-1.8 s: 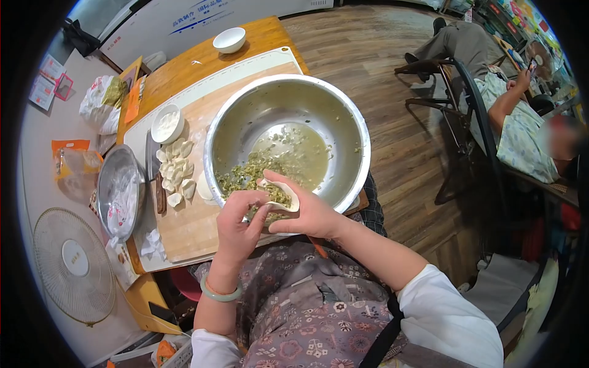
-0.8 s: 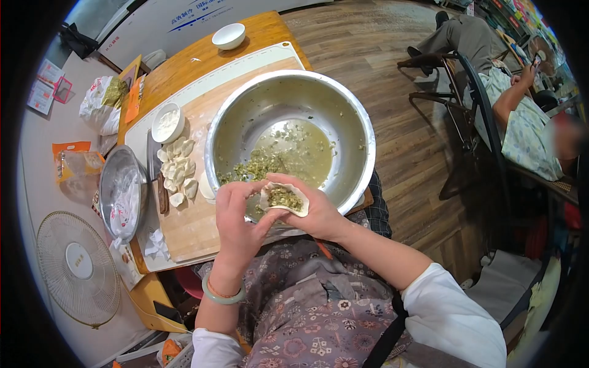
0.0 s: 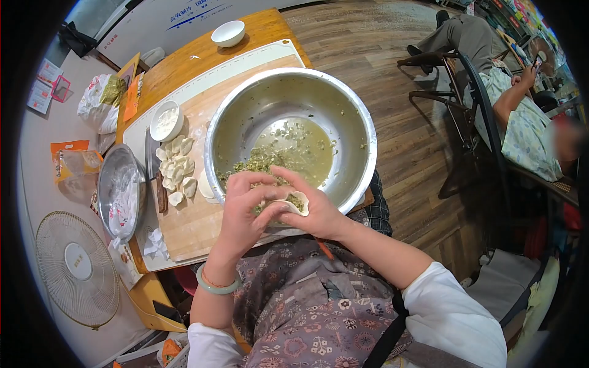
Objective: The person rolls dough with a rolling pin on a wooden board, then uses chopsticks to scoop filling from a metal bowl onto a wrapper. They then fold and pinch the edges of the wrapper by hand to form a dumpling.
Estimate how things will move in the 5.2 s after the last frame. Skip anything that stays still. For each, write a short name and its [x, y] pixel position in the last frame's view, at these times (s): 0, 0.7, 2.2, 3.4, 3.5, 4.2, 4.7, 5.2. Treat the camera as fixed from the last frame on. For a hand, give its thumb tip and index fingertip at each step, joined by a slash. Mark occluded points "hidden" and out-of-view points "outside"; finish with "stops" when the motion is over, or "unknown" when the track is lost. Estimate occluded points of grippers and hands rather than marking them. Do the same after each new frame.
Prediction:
pinched dumpling with green filling: [293, 202] [286, 192] [287, 205] [278, 216] [278, 217] [258, 189] [287, 185] [277, 187]
left hand: [276, 197]/[272, 186] [276, 195]/[274, 187] [267, 201]/[283, 198] [267, 199]/[283, 208] [269, 196]/[282, 205] [254, 207]/[260, 165] [281, 206]/[280, 184] [273, 193]/[271, 175]
right hand: [277, 216]/[271, 175] [279, 205]/[273, 177] [270, 219]/[259, 181] [272, 203]/[259, 187] [271, 203]/[258, 185] [266, 210]/[271, 156] [278, 201]/[267, 175] [272, 200]/[264, 169]

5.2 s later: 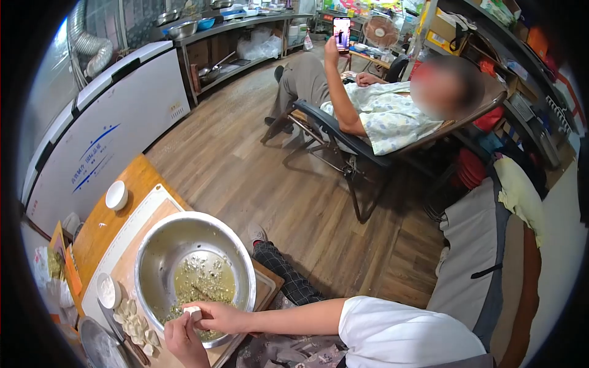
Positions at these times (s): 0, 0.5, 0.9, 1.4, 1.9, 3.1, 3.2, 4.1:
left hand: [191, 319]/[181, 309] [200, 317]/[195, 311] [199, 317]/[196, 312] [199, 316]/[195, 307] [196, 322]/[179, 304] [199, 318]/[194, 311] [198, 318]/[191, 309] [175, 358]/[166, 351]
right hand: [197, 324]/[181, 306] [204, 330]/[194, 320] [199, 329]/[191, 320] [199, 328]/[187, 316] [196, 330]/[180, 312] [203, 327]/[189, 314] [203, 328]/[186, 314] [251, 327]/[218, 326]

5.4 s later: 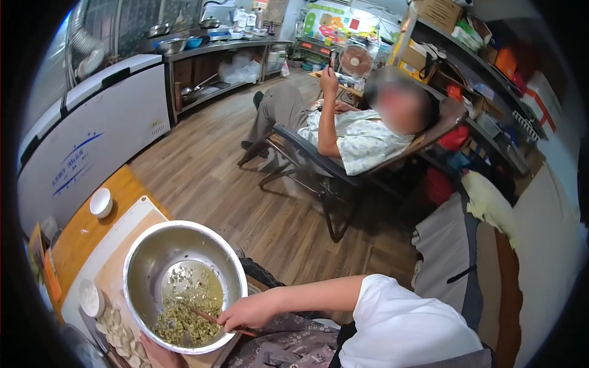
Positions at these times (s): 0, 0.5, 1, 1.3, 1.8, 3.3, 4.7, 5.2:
round dumpling wrapper: hidden hidden hidden hidden hidden [160, 344] [176, 363] [179, 363]
pair of brown wooden chopsticks: [219, 321] [215, 312] [199, 294] [207, 292] [206, 291] [212, 297] [199, 296] [202, 302]
left hand: [160, 332]/[147, 324] [163, 336]/[148, 330] [164, 339]/[151, 328] [165, 340]/[149, 333] [164, 340]/[148, 334] [149, 335]/[146, 336] [168, 367]/[161, 355] [173, 366]/[165, 354]
right hand: [244, 330]/[229, 331] [223, 316]/[219, 312] [203, 303]/[203, 297] [209, 300]/[209, 292] [207, 300]/[208, 291] [212, 295]/[210, 290] [201, 297]/[196, 297] [207, 305]/[201, 305]

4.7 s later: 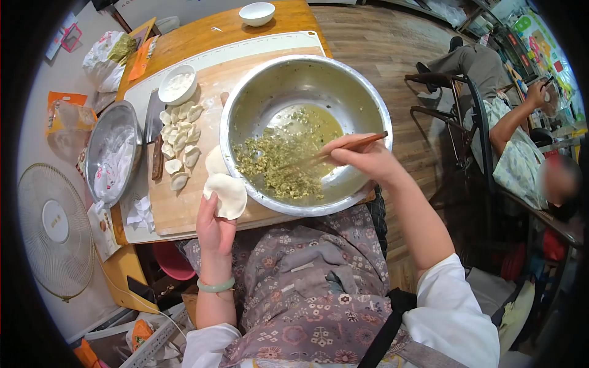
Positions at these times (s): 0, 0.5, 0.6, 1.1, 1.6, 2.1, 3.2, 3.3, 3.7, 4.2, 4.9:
round dumpling wrapper: [225, 195] [230, 198] [230, 199] [229, 227] [254, 219] [256, 218] [268, 163] [268, 162] [257, 169] [256, 172] [295, 169]
pair of brown wooden chopsticks: [335, 152] [331, 160] [333, 164] [345, 196] [345, 215] [317, 252] [344, 209] [358, 207] [331, 193] [303, 221] [303, 221]
left hand: [212, 194]/[216, 177] [220, 197]/[222, 179] [217, 198]/[220, 180] [207, 228]/[212, 209] [237, 216]/[246, 198] [238, 218]/[249, 199] [250, 159]/[263, 142] [246, 160]/[261, 143] [238, 168]/[251, 148] [237, 170]/[250, 150] [255, 168]/[275, 148]
right hand: [335, 154]/[326, 150] [331, 167]/[323, 161] [334, 172]/[325, 166] [352, 206]/[343, 202] [351, 222]/[344, 219] [334, 266]/[324, 268] [362, 241]/[355, 236] [363, 224]/[359, 216] [332, 205]/[328, 196] [312, 207]/[292, 185] [326, 147]/[291, 143]

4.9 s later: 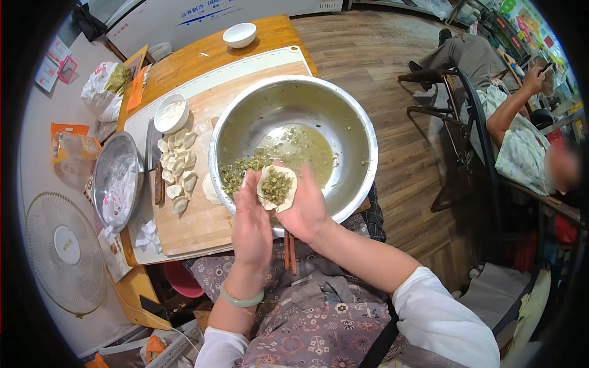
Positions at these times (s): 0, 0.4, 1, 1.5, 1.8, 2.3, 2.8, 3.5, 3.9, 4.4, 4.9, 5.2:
round dumpling wrapper: [277, 188] [282, 185] [289, 182] [292, 181] [290, 183] [289, 184] [286, 186] [286, 186] [288, 187] [284, 188] [274, 194] [276, 203]
left hand: [236, 191]/[257, 169] [261, 205]/[259, 191] [257, 200]/[256, 192] [237, 187]/[234, 177] [290, 203]/[274, 181] [279, 198]/[269, 178] [274, 197]/[268, 179] [258, 184]/[257, 168] [273, 192]/[277, 177] [263, 202]/[268, 192] [271, 214]/[271, 208] [270, 215]/[266, 205]
right hand: [307, 163]/[273, 163] [314, 160]/[278, 162] [320, 158]/[288, 156] [323, 157]/[288, 157] [320, 159]/[287, 159] [319, 161]/[287, 159] [315, 161]/[283, 161] [316, 161]/[280, 162] [315, 161]/[279, 162] [313, 160]/[278, 163] [279, 192]/[266, 174] [268, 226]/[259, 183]

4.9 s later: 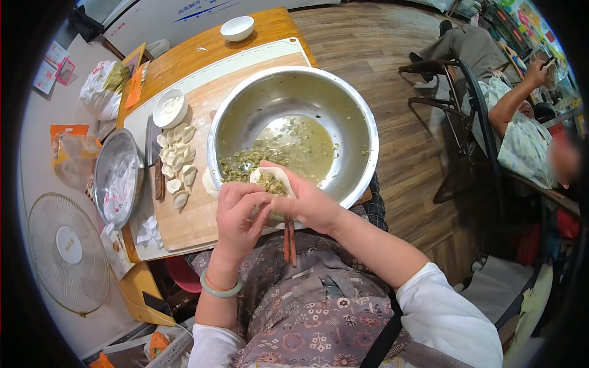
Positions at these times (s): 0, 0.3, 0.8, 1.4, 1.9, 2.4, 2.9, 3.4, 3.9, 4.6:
round dumpling wrapper: [272, 185] [274, 194] [275, 193] [276, 186] [284, 193] [290, 191] [271, 194] [277, 198] [286, 201] [288, 206]
left hand: [270, 206]/[270, 199] [269, 207]/[264, 197] [266, 209]/[255, 193] [266, 196]/[262, 184] [271, 196]/[269, 188] [277, 203]/[276, 176] [276, 200]/[253, 158] [276, 196]/[260, 167] [262, 196]/[284, 193] [273, 198]/[287, 206]
right hand: [277, 183]/[264, 165] [266, 218]/[258, 174] [270, 211]/[261, 174] [270, 200]/[267, 167] [273, 205]/[267, 177] [276, 198]/[274, 160] [272, 204]/[264, 183] [272, 208]/[267, 186] [273, 220]/[261, 175] [275, 223]/[258, 184]

